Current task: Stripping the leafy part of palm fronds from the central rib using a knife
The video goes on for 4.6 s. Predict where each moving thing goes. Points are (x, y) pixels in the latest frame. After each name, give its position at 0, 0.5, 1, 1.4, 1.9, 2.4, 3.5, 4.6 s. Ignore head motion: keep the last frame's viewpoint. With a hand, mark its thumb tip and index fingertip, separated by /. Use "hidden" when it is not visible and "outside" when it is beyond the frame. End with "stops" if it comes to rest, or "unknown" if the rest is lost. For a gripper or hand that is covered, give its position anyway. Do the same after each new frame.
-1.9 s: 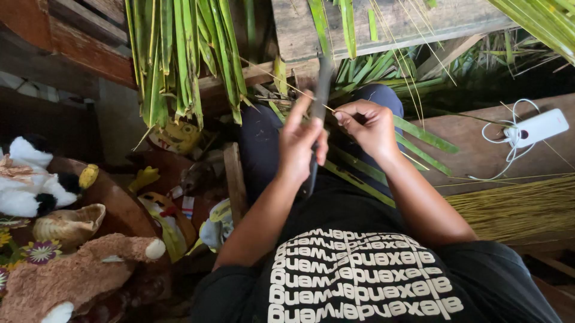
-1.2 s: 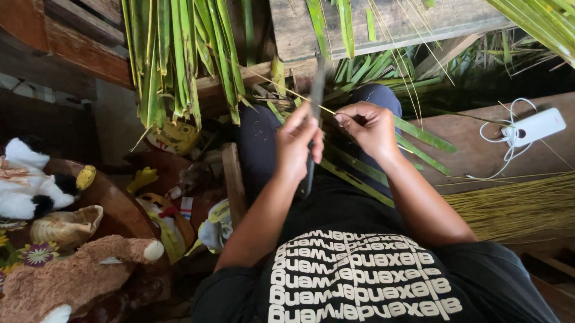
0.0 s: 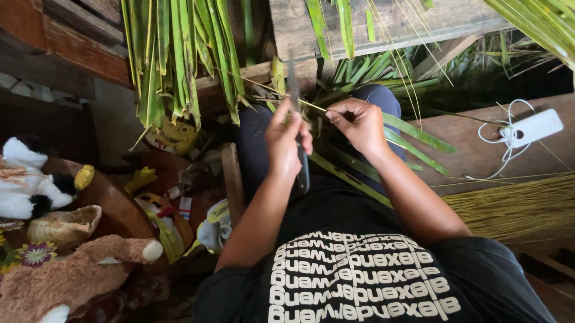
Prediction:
knife with black handle: (297, 121) (300, 121) (319, 127) (312, 127) (308, 124) (326, 129) (308, 121) (319, 127)
thin yellow palm rib: (287, 95) (285, 96) (286, 94) (285, 97) (287, 92) (287, 94) (287, 93) (407, 54)
left hand: (296, 114)/(288, 96) (298, 114)/(294, 96) (320, 128)/(314, 104) (312, 123)/(306, 105) (307, 122)/(294, 99) (327, 131)/(319, 104) (308, 119)/(299, 96) (320, 132)/(307, 103)
right hand: (331, 115)/(330, 114) (331, 118)/(329, 116) (328, 117)/(327, 114) (330, 117)/(328, 115) (333, 115)/(331, 113) (334, 117)/(332, 115) (337, 116)/(335, 112) (344, 100)/(342, 99)

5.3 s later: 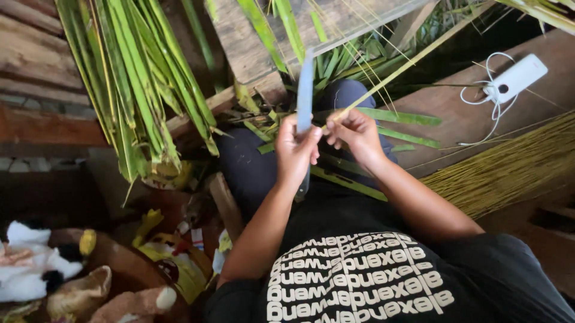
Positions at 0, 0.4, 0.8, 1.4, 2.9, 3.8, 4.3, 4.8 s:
knife with black handle: (304, 127) (362, 127) (408, 126) (468, 168) (471, 137) (471, 173) (467, 170) (432, 158)
thin yellow palm rib: (418, 58) (510, 107) (532, 108) (567, 157) hidden hidden hidden hidden
left hand: (317, 129)/(309, 117) (377, 134)/(372, 118) (418, 137)/(419, 120) (477, 180)/(476, 167) (479, 149)/(477, 136) (477, 179)/(477, 168) (475, 174)/(474, 163) (442, 170)/(440, 150)
right hand: (329, 123)/(330, 123) (382, 132)/(381, 130) (428, 133)/(423, 136) (517, 167)/(502, 166) (506, 139)/(510, 135) (459, 179)/(492, 184) (483, 171)/(510, 183) (464, 158)/(479, 145)

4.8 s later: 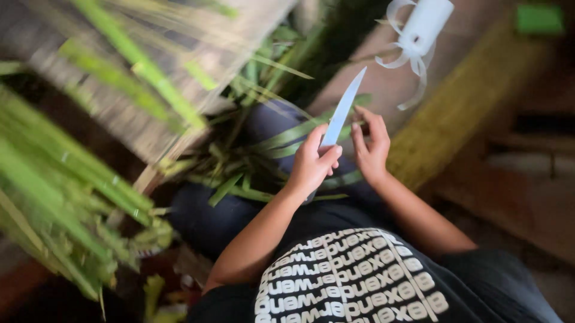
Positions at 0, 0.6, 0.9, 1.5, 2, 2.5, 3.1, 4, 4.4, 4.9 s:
knife with black handle: (328, 143) (135, 229) (104, 260) (117, 242) (112, 242) (128, 214) (175, 186) stops
green palm leaflet with brown tip: hidden hidden hidden (49, 193) (37, 198) (69, 174) (110, 151) (95, 165) (85, 174) (78, 183)
left hand: (340, 150)/(332, 129) (147, 228)/(128, 215) (114, 257)/(100, 249) (120, 238)/(109, 233) (113, 242)/(108, 235) (129, 215)/(126, 207) (172, 188)/(158, 167) (173, 192)/(166, 172) (168, 200)/(159, 179) (175, 193)/(160, 179)
right hand: (353, 124)/(355, 107) (156, 216)/(148, 207) (111, 243)/(119, 231) (118, 215)/(121, 208) (92, 214)/(92, 216) (146, 198)/(141, 191) (178, 173)/(179, 176) (169, 179)/(172, 182) (168, 185)/(172, 193) (168, 188)/(176, 193)

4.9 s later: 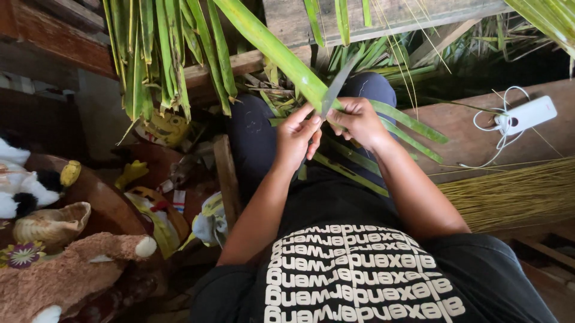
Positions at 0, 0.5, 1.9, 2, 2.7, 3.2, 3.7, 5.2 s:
knife with black handle: (322, 114) (292, 96) (309, 105) (310, 105) (294, 99) (307, 101) (304, 99) (281, 91)
green palm leaflet with brown tip: (274, 49) (263, 56) (275, 48) (275, 46) (269, 53) (287, 59) (285, 67) (299, 88)
left hand: (317, 120)/(315, 99) (290, 101)/(289, 85) (310, 110)/(302, 87) (311, 110)/(303, 88) (295, 96)/(283, 75) (308, 101)/(296, 80) (303, 98)/(289, 79) (279, 91)/(267, 76)
right hand: (328, 112)/(330, 121) (324, 123)/(323, 133) (322, 102)/(315, 97) (318, 98)/(313, 92) (325, 110)/(322, 105) (313, 98)/(308, 95) (318, 97)/(309, 91) (316, 91)/(309, 88)

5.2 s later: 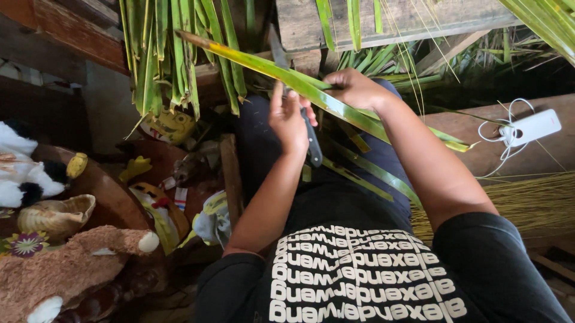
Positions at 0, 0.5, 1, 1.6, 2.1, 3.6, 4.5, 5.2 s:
knife with black handle: (292, 93) (304, 95) (293, 95) (289, 97) (285, 95) (293, 99) (332, 113) (327, 111)
green palm leaflet with brown tip: (310, 92) (317, 93) (331, 100) (338, 106) (337, 105) (320, 86) (325, 79) (326, 88)
left hand: (291, 93)/(279, 78) (306, 96)/(294, 80) (293, 96)/(278, 78) (287, 96)/(276, 81) (284, 92)/(270, 78) (294, 95)/(286, 78) (334, 111)/(331, 87) (329, 108)/(324, 89)
right hand: (327, 95)/(319, 92) (315, 88)/(308, 89) (320, 93)/(317, 94) (317, 93)/(315, 93) (308, 88)/(304, 86) (346, 104)/(344, 107) (346, 93)/(349, 99) (344, 101)/(341, 94)

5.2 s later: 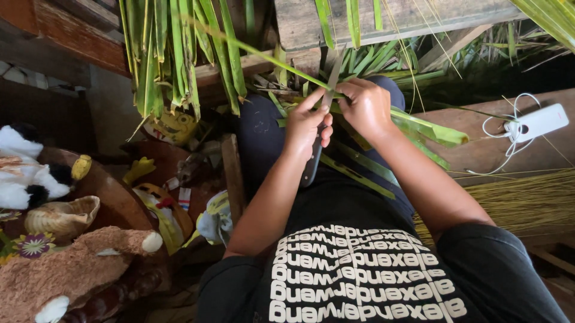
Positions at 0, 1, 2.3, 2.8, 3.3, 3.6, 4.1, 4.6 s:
knife with black handle: (324, 109) (317, 103) (322, 100) (306, 95) (319, 98) (306, 93) (306, 96) (285, 87)
green palm leaflet with brown tip: (323, 86) (324, 93) (330, 97) (335, 104) (344, 109) (348, 110) (351, 116) (350, 122)
left hand: (326, 107)/(321, 87) (318, 100)/(315, 87) (322, 104)/(319, 87) (304, 98)/(300, 83) (318, 101)/(316, 85) (303, 96)/(302, 81) (304, 93)/(302, 79) (283, 87)/(281, 74)

